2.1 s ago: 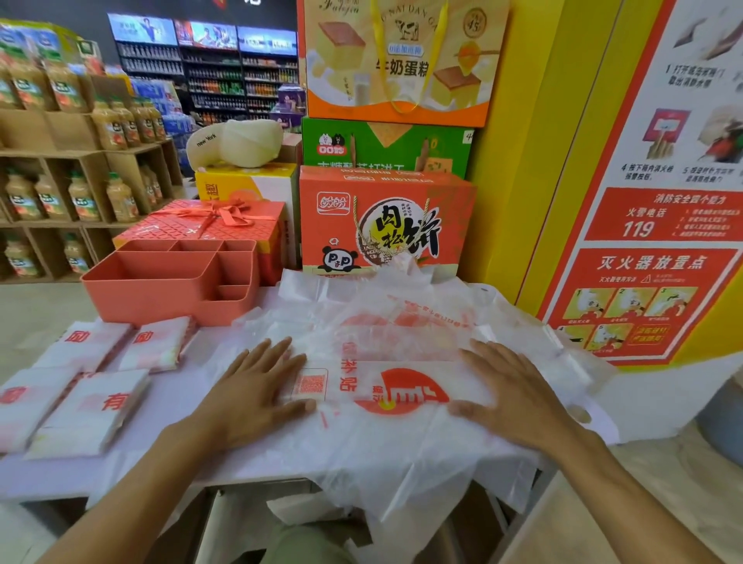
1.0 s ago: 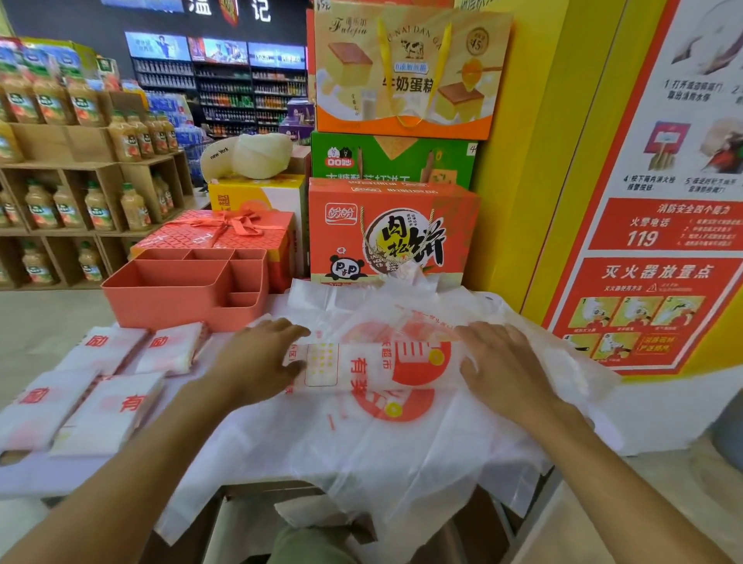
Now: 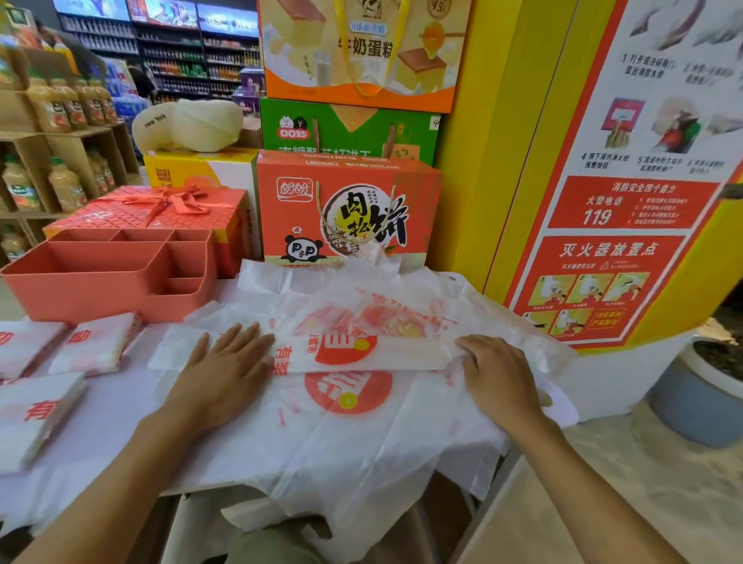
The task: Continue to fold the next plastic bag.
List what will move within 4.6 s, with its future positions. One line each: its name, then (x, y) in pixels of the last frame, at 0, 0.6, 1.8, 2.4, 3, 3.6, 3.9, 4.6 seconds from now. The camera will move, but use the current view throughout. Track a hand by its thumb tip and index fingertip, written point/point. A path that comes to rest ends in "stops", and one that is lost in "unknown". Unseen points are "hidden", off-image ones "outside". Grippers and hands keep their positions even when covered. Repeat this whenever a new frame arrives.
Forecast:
white plastic bag with red print: (325, 354) (310, 354) (339, 278) (363, 360) (366, 361) (345, 348) stops
left hand: (266, 358)/(271, 330) (276, 360)/(274, 331) (256, 257)/(300, 237) (338, 321)/(357, 302) (345, 337)/(355, 324) (301, 402)/(335, 389) (329, 389)/(332, 387) (323, 379)/(319, 347)
right hand: (468, 354)/(458, 339) (409, 350)/(395, 320) (429, 345)/(396, 299) (378, 442)/(354, 399) (394, 435)/(375, 381) (365, 410)/(355, 383) (366, 369)/(360, 378) (363, 376)/(375, 361)

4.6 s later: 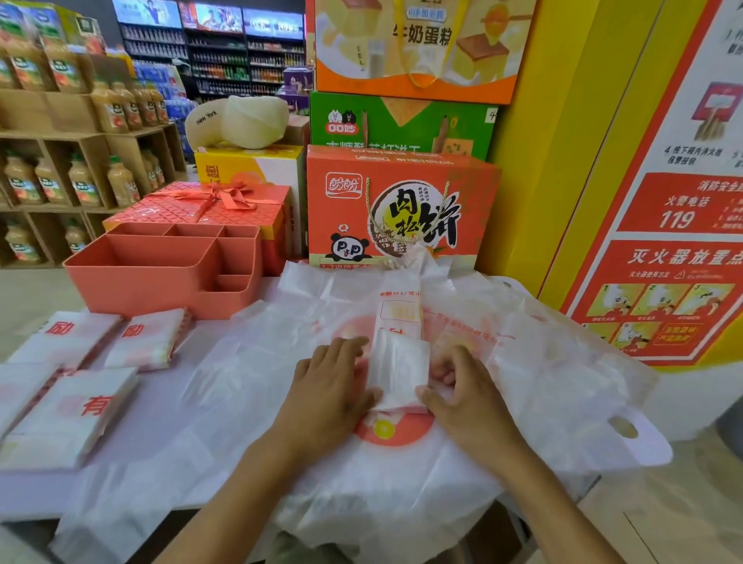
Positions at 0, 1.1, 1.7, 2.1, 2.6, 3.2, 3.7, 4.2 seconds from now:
white plastic bag with red print: (399, 355) (396, 356) (395, 360) (396, 365) (397, 375) (389, 379) (386, 383) (389, 386)
left hand: (374, 390)/(369, 354) (365, 402)/(379, 355) (365, 382)/(374, 377) (370, 383)/(349, 402) (370, 382)/(374, 341) (367, 404)/(371, 354) (374, 412)/(370, 354) (383, 455)/(374, 360)
right hand: (417, 389)/(431, 374) (393, 417)/(411, 349) (405, 403)/(411, 372) (415, 390)/(428, 403) (402, 412)/(405, 344) (395, 434)/(398, 356) (399, 418)/(393, 362) (402, 438)/(399, 364)

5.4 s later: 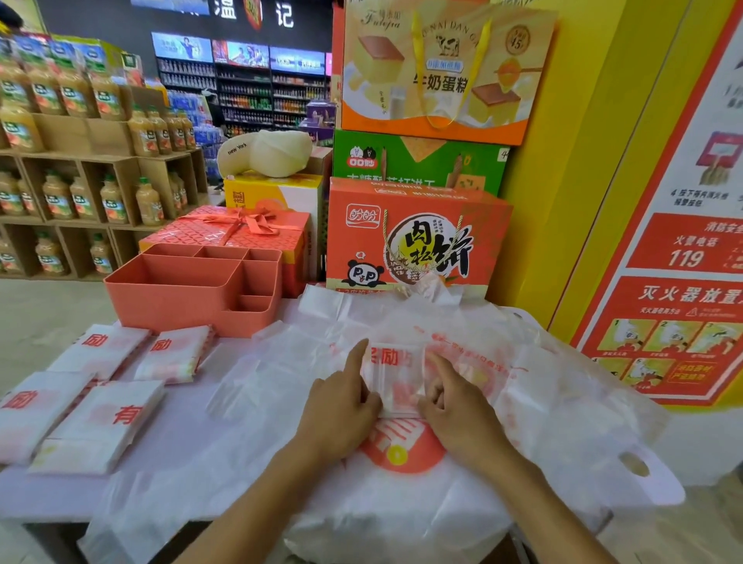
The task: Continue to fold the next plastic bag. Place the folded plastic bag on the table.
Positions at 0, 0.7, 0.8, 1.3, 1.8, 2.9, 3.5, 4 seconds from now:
white plastic bag with red print: (396, 374) (396, 384) (394, 386) (395, 387) (352, 396) (264, 386) (230, 354) (231, 349)
white plastic bag with red print: (401, 448) (401, 448) (401, 448) (401, 448) (401, 448) (401, 448) (401, 448) (467, 440)
left hand: (374, 392)/(370, 339) (390, 394)/(381, 355) (386, 395)/(381, 355) (385, 397)/(383, 358) (357, 398)/(347, 367) (288, 402)/(269, 348) (253, 365)/(238, 344) (254, 358)/(254, 336)
right hand: (412, 391)/(424, 346) (409, 393)/(404, 357) (409, 394)/(403, 359) (414, 399)/(404, 359) (428, 405)/(428, 368) (337, 425)/(355, 370) (369, 416)/(383, 365) (385, 388)/(381, 367)

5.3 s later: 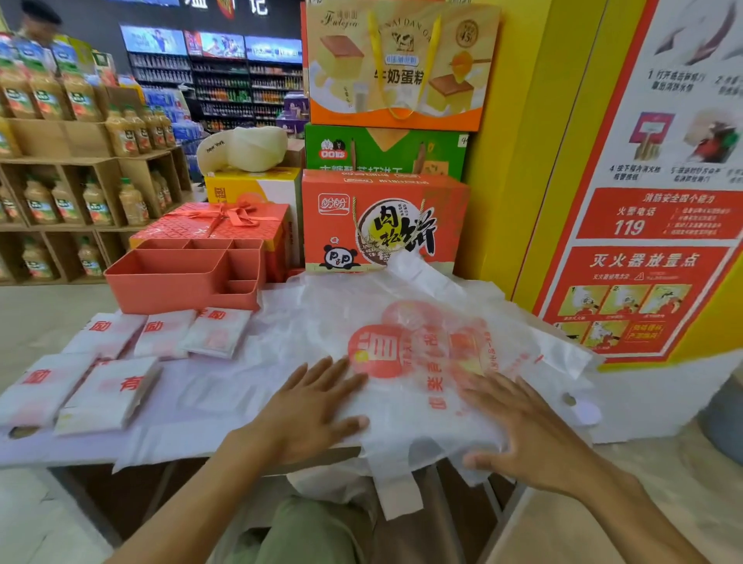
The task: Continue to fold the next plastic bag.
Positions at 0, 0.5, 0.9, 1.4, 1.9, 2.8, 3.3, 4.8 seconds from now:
white plastic bag with red print: (406, 372) (423, 385) (423, 376) (433, 383) (420, 378) (403, 360) (401, 364) (403, 347)
left hand: (363, 416)/(364, 367) (309, 395)/(321, 381) (302, 358)/(295, 347) (384, 399)/(389, 362) (341, 385)/(353, 373) (369, 368)/(372, 344) (364, 394)/(366, 346) (383, 365)/(387, 343)
right hand: (464, 455)/(458, 384) (540, 404)/(522, 409) (537, 384)/(539, 371) (469, 412)/(466, 371) (500, 386)/(487, 365) (455, 370)/(451, 348) (462, 393)/(466, 352) (434, 353)/(427, 338)

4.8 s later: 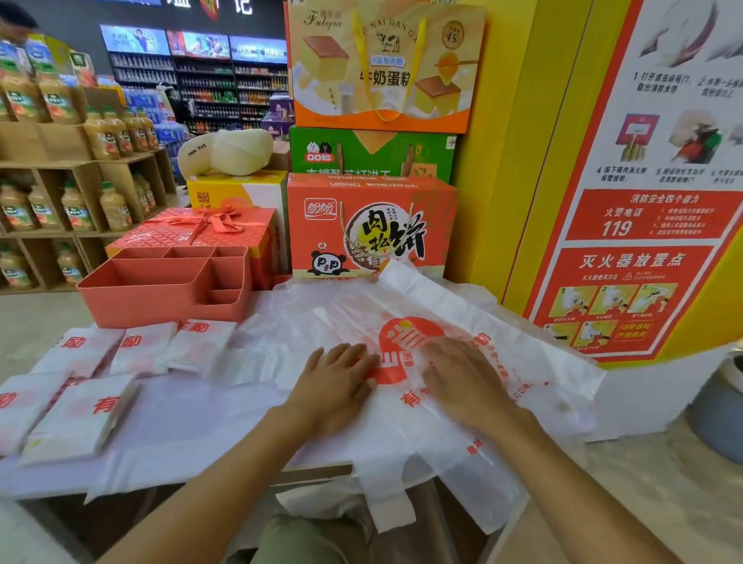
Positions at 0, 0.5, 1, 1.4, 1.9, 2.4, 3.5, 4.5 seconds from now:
white plastic bag with red print: (392, 367) (383, 369) (389, 366) (380, 369) (371, 365) (386, 368) (400, 367) (363, 307)
left hand: (373, 377)/(378, 353) (330, 379)/(329, 344) (320, 383)/(316, 347) (283, 381)/(298, 356) (245, 345)/(283, 322) (333, 366)/(333, 325) (317, 400)/(332, 369) (320, 381)/(347, 366)
right hand: (426, 363)/(418, 347) (452, 379)/(456, 345) (411, 370)/(414, 336) (374, 379)/(373, 345) (367, 381)/(370, 344) (367, 382)/(371, 343) (418, 377)/(410, 354) (384, 310)/(364, 287)

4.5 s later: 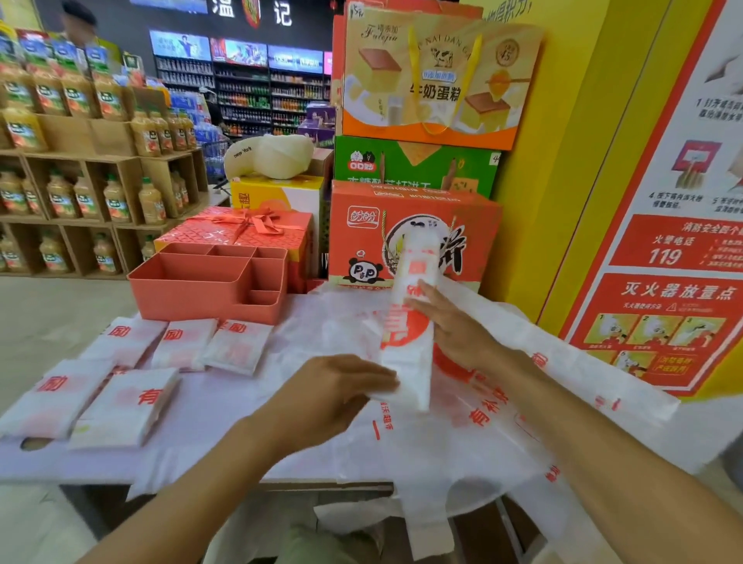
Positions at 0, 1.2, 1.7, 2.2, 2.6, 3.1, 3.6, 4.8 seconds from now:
white plastic bag with red print: (409, 320) (394, 368) (391, 364) (396, 366) (397, 366) (393, 362) (387, 363) (392, 370)
left hand: (367, 392)/(395, 379) (366, 424)/(387, 408) (379, 422)/(387, 403) (379, 405)/(363, 414) (374, 403)/(362, 403) (368, 395)/(377, 370) (351, 398)/(373, 376) (373, 389)/(360, 410)
right hand: (426, 324)/(407, 299) (421, 426)/(400, 387) (413, 411)/(400, 391) (417, 410)/(419, 415) (415, 409)/(428, 401) (414, 405)/(405, 367) (421, 398)/(407, 362) (410, 402)/(419, 411)

